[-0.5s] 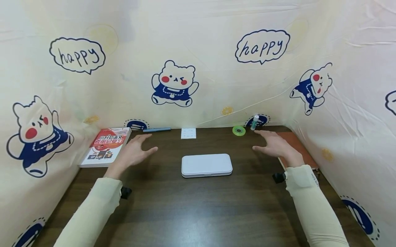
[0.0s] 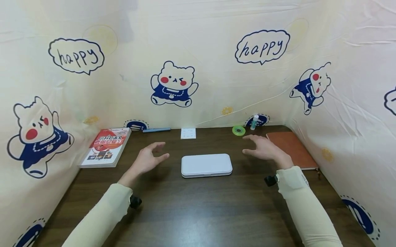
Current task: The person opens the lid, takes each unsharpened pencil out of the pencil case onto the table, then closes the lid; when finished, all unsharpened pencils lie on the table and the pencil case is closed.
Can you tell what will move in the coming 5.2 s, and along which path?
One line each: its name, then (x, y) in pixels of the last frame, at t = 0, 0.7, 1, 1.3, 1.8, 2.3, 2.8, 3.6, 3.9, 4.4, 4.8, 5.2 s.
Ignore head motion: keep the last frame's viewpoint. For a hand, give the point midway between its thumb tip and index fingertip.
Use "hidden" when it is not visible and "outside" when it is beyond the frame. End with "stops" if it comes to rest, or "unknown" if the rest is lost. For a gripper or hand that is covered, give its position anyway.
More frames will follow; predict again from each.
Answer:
left hand: (160, 148) (176, 162) (179, 166) (181, 166) (183, 165) (183, 165) (183, 165) (184, 165) (183, 165) (183, 165) (180, 163) (177, 163)
right hand: (238, 144) (218, 155) (212, 160) (208, 165) (203, 166) (203, 166) (203, 167) (203, 166) (203, 166) (203, 165) (203, 162) (201, 158)

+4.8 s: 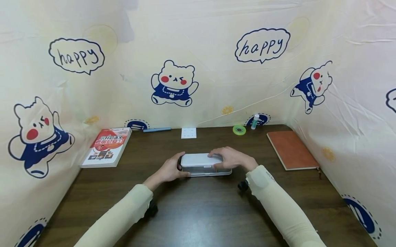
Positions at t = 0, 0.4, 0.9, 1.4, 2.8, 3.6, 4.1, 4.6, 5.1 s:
dark green pencil: hidden hidden hidden hidden hidden (201, 161) (206, 157) (228, 153) (246, 153)
right hand: (204, 162) (202, 157) (207, 146) (213, 143) (211, 164) (211, 164) (217, 158) (236, 152) (252, 153)

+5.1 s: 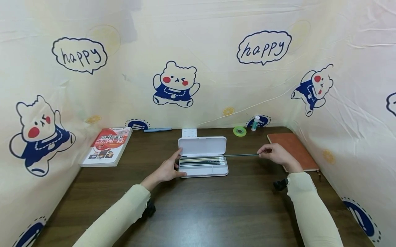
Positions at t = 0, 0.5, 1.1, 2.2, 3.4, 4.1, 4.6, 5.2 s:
dark blue pencil: hidden hidden hidden hidden (202, 163) (201, 163) (207, 160) (230, 157)
right hand: (253, 155) (256, 158) (254, 158) (218, 158) (212, 163) (212, 164) (219, 160) (240, 156)

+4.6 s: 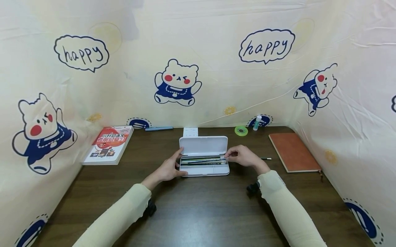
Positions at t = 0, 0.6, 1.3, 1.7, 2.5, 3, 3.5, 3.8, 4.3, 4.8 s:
dark blue pencil: (209, 158) (232, 156) (248, 157) stops
right hand: (220, 159) (241, 155) (258, 158) (260, 159) (254, 157) (240, 155) (221, 158) (215, 161) stops

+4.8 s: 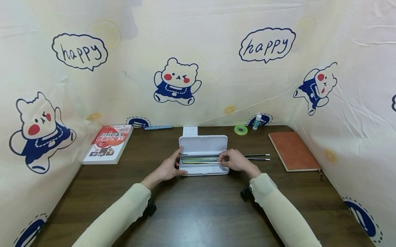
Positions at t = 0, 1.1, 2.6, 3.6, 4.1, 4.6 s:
pale yellow pencil: (204, 162) (222, 157) (249, 161) stops
right hand: (213, 164) (233, 156) (257, 161) (240, 156) (221, 158) (213, 163)

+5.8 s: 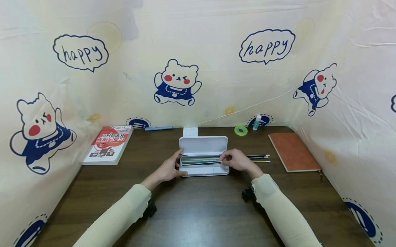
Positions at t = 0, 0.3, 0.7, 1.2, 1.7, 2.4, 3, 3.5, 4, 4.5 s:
dark green pencil: (204, 163) (207, 160) (219, 157) (239, 158) (249, 159) (249, 162) stops
right hand: (215, 163) (218, 159) (229, 156) (249, 157) (259, 160) (258, 162) (254, 160) (238, 157) (221, 160) (215, 163)

